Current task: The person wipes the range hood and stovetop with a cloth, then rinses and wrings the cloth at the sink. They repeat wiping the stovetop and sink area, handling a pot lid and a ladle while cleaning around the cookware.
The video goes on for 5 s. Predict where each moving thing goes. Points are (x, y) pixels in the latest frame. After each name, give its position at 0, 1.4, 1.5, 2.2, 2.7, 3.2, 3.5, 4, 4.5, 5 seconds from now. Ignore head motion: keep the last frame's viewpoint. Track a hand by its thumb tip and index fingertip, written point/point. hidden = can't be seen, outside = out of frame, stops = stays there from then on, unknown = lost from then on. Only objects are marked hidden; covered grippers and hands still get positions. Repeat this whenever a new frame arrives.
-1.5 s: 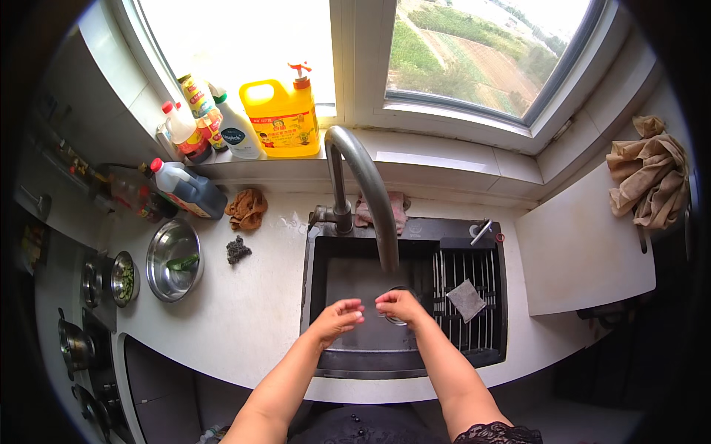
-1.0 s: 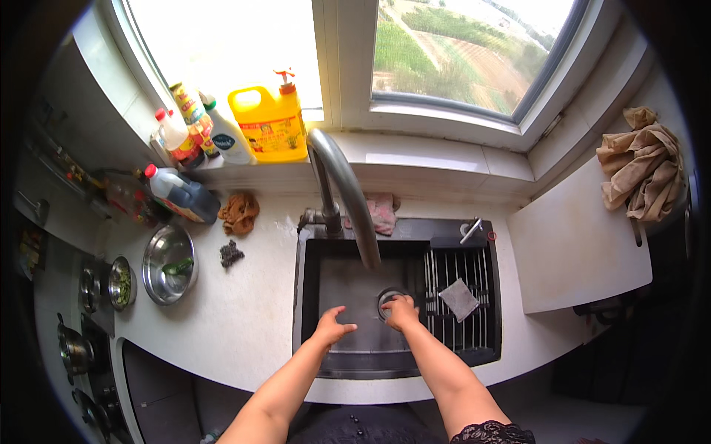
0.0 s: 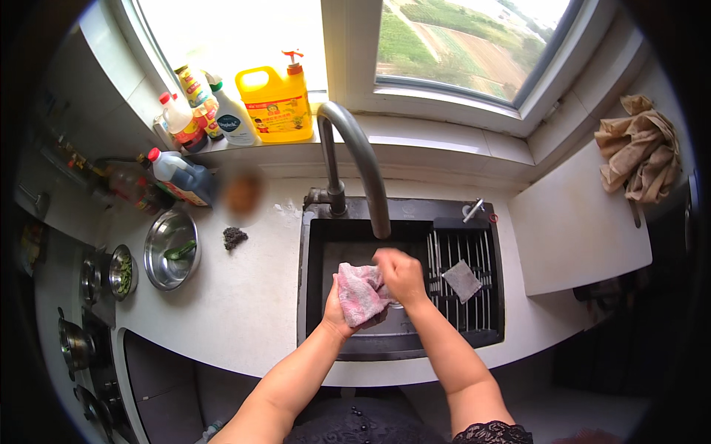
pink and grey cloth: (360, 294) (407, 294) (407, 295) (365, 406) outside outside hidden hidden hidden hidden
left hand: (337, 269)/(372, 267) (354, 275)/(363, 274) (353, 274)/(364, 273) (371, 372)/(382, 379) outside outside outside unknown
right hand: (377, 259)/(376, 256) (419, 278)/(427, 273) (412, 279)/(422, 274) (377, 398)/(380, 378) outside outside unknown

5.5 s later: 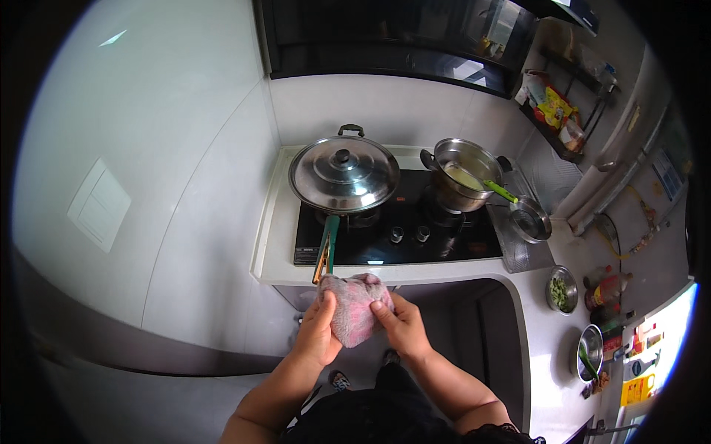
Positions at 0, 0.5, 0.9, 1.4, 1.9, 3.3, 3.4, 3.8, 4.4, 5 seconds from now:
pink and grey cloth: (354, 306) (369, 237) (359, 185) (373, 137) (442, 122) outside outside outside (525, 52) (593, 12)
left hand: (327, 292)/(350, 281) (332, 215)/(365, 211) (322, 171)/(345, 161) (344, 127)/(354, 114) (422, 110)/(412, 105) (267, 192)/(273, 189) (280, 187)/(286, 184) (352, 176)/(357, 174) (373, 187)/(375, 186) (364, 169)/(366, 169)
right hand: (373, 303)/(369, 292) (418, 204)/(418, 176) unknown

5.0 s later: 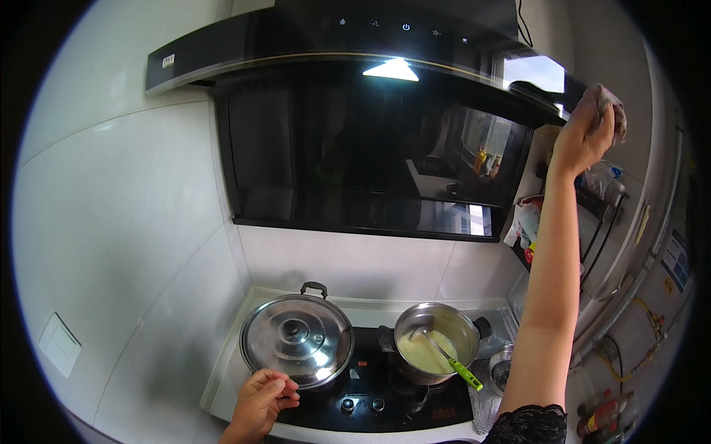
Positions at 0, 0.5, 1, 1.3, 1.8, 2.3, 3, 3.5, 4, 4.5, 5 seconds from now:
pink and grey cloth: (602, 113) (502, 67) (507, 180) (492, 157) (329, 141) (399, 115) (565, 154) (445, 28) (564, 57) (568, 215) (498, 219)
left hand: (281, 379)/(286, 377) (313, 378)/(319, 377) (312, 379)/(317, 376) (271, 378)/(275, 376) (267, 361)/(270, 361) (298, 319)/(299, 314) (362, 163)/(367, 124) (339, 121)/(341, 68) (350, 117)/(350, 61) (471, 55)/(469, 8) (227, 53)/(186, 28)
right hand: (587, 103)/(601, 99) (467, 71)/(475, 51) (516, 173)/(519, 167) (503, 146)/(505, 141) (337, 156)/(329, 144) (381, 122)/(399, 111) (545, 162)/(568, 149) (432, 45)/(428, 24) (551, 53)/(555, 42) (566, 218)/(577, 205) (489, 232)/(506, 212)

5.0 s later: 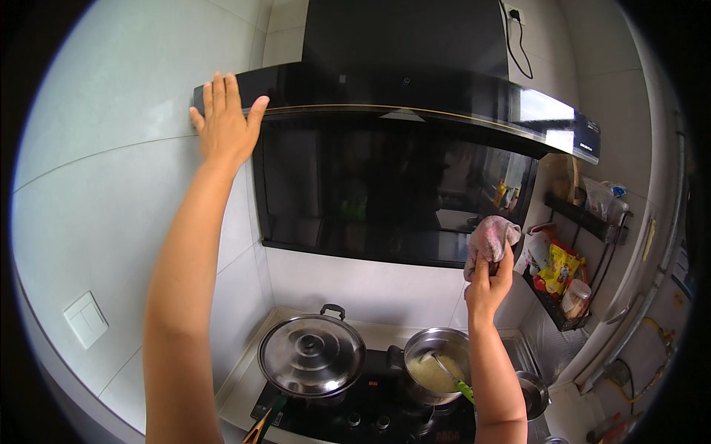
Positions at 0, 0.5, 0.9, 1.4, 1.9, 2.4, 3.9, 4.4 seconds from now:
pink and grey cloth: (491, 242) (461, 228) (452, 158) (461, 164) (491, 163) (471, 153) (522, 225) (532, 206)
left hand: (263, 99)/(228, 73) (341, 123)/(311, 76) (384, 156)/(363, 103) (385, 205)/(379, 168) (367, 203)/(364, 177) (365, 204)/(361, 177) unknown
right hand: (483, 253)/(498, 235) (453, 241)/(466, 220) (446, 180)/(454, 152) (450, 168)/(460, 150) (477, 174)/(479, 159) (465, 169)/(460, 149) (517, 237)/(519, 222) (527, 221)/(528, 209)

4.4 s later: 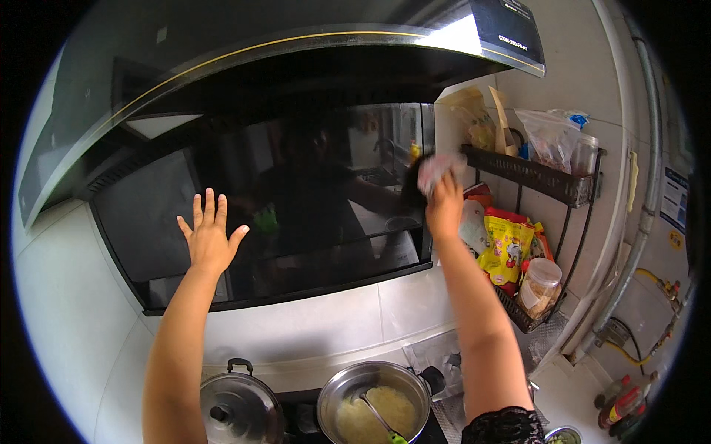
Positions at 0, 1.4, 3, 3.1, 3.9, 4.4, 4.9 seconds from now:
pink and grey cloth: (441, 173) (187, 250) (217, 152) (207, 155) (141, 256) (324, 228) (253, 276)
right hand: (439, 196)/(437, 178) (193, 260)/(178, 248) (202, 169)/(207, 146) (191, 175)/(194, 151) (149, 269)/(136, 264) (311, 256)/(310, 232) (259, 288)/(242, 278)

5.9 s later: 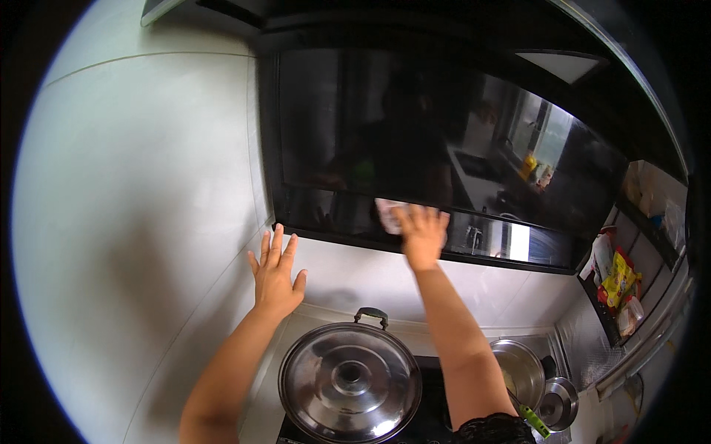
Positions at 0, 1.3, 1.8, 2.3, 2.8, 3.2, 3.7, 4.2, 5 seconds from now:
pink and grey cloth: (400, 216) (531, 241) (461, 230) (420, 369) outside outside outside outside (434, 441)
right hand: (413, 227)/(400, 208) (525, 255)/(529, 232) (465, 230)/(462, 221) (442, 370)/(416, 353) outside outside outside outside outside/(430, 442)

